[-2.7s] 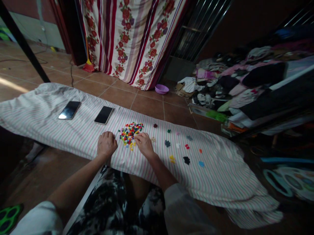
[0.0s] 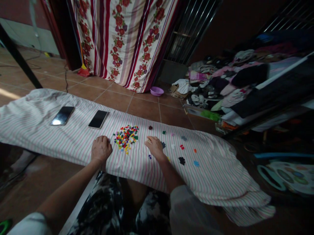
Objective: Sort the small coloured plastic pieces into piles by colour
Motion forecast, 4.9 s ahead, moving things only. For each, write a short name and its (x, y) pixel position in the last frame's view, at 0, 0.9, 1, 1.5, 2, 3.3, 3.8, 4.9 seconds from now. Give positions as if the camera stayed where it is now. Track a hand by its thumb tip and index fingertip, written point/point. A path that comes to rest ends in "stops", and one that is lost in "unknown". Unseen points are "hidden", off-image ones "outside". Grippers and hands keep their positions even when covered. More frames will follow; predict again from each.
right hand: (147, 142)/(147, 138) (148, 145)/(147, 138) (149, 145)/(147, 138) (150, 143)/(147, 139) (149, 141)/(147, 137) (139, 145)/(133, 140) (139, 141)/(134, 136) (139, 143)/(135, 143)

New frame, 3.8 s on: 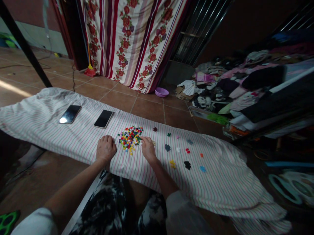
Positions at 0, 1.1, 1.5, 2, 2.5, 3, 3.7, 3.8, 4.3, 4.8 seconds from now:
small white plastic piece: hidden (141, 142) (141, 143) (140, 142) (153, 140) (181, 149) (179, 149) hidden hidden hidden
right hand: (144, 142)/(139, 137) (143, 145)/(139, 144) (143, 146)/(138, 145) (142, 146)/(139, 144) (155, 144)/(153, 141) (184, 152)/(179, 148) (182, 153)/(178, 148) (181, 153)/(177, 148) (178, 152)/(176, 147) (177, 150)/(176, 146)

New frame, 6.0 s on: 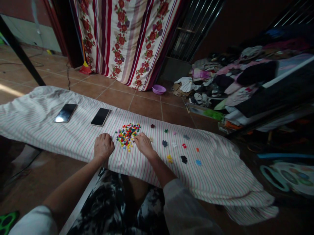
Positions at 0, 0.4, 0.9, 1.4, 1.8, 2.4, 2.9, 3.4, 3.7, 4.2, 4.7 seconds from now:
small white plastic piece: hidden (134, 137) (134, 137) (141, 137) (165, 139) (175, 144) (175, 144) hidden hidden hidden hidden
right hand: (135, 139)/(134, 141) (134, 139)/(134, 139) (136, 138)/(135, 139) (144, 140)/(141, 137) (168, 143)/(164, 139) (179, 147)/(174, 143) (179, 147)/(175, 141) stops

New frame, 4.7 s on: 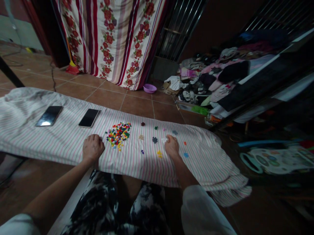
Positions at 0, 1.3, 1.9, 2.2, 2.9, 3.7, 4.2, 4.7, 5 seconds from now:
small white plastic piece: hidden hidden (121, 134) (123, 133) (167, 137) (161, 140) hidden hidden hidden
right hand: (169, 141)/(166, 136) (123, 135)/(120, 134) (122, 135)/(120, 135) (125, 135)/(123, 134) (170, 139)/(165, 137) (164, 142)/(159, 138) stops

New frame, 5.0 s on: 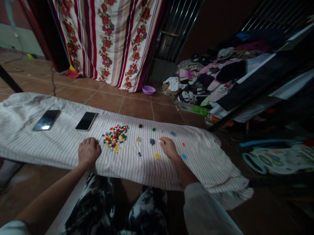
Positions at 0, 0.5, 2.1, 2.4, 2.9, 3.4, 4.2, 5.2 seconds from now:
small red plastic piece: hidden hidden hidden hidden hidden (114, 145) (131, 143) (174, 142)
left hand: (97, 144)/(97, 143) (95, 145)/(96, 143) (101, 151)/(106, 138) (103, 139)/(102, 131) (101, 139)/(101, 134) stops
right hand: (162, 143)/(158, 141) (172, 141)/(168, 137) (126, 155)/(121, 152) (120, 151)/(115, 149) (115, 147)/(114, 144) (115, 147)/(112, 146) (133, 148)/(130, 144) (177, 144)/(175, 141)

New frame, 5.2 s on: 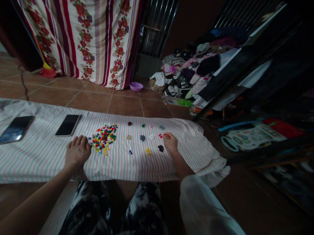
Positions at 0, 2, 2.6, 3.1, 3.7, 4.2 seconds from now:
right hand: (166, 137)/(164, 134) (162, 135)/(161, 133) (119, 140)/(117, 141) (104, 146)/(104, 145) (104, 145)/(104, 144) unknown

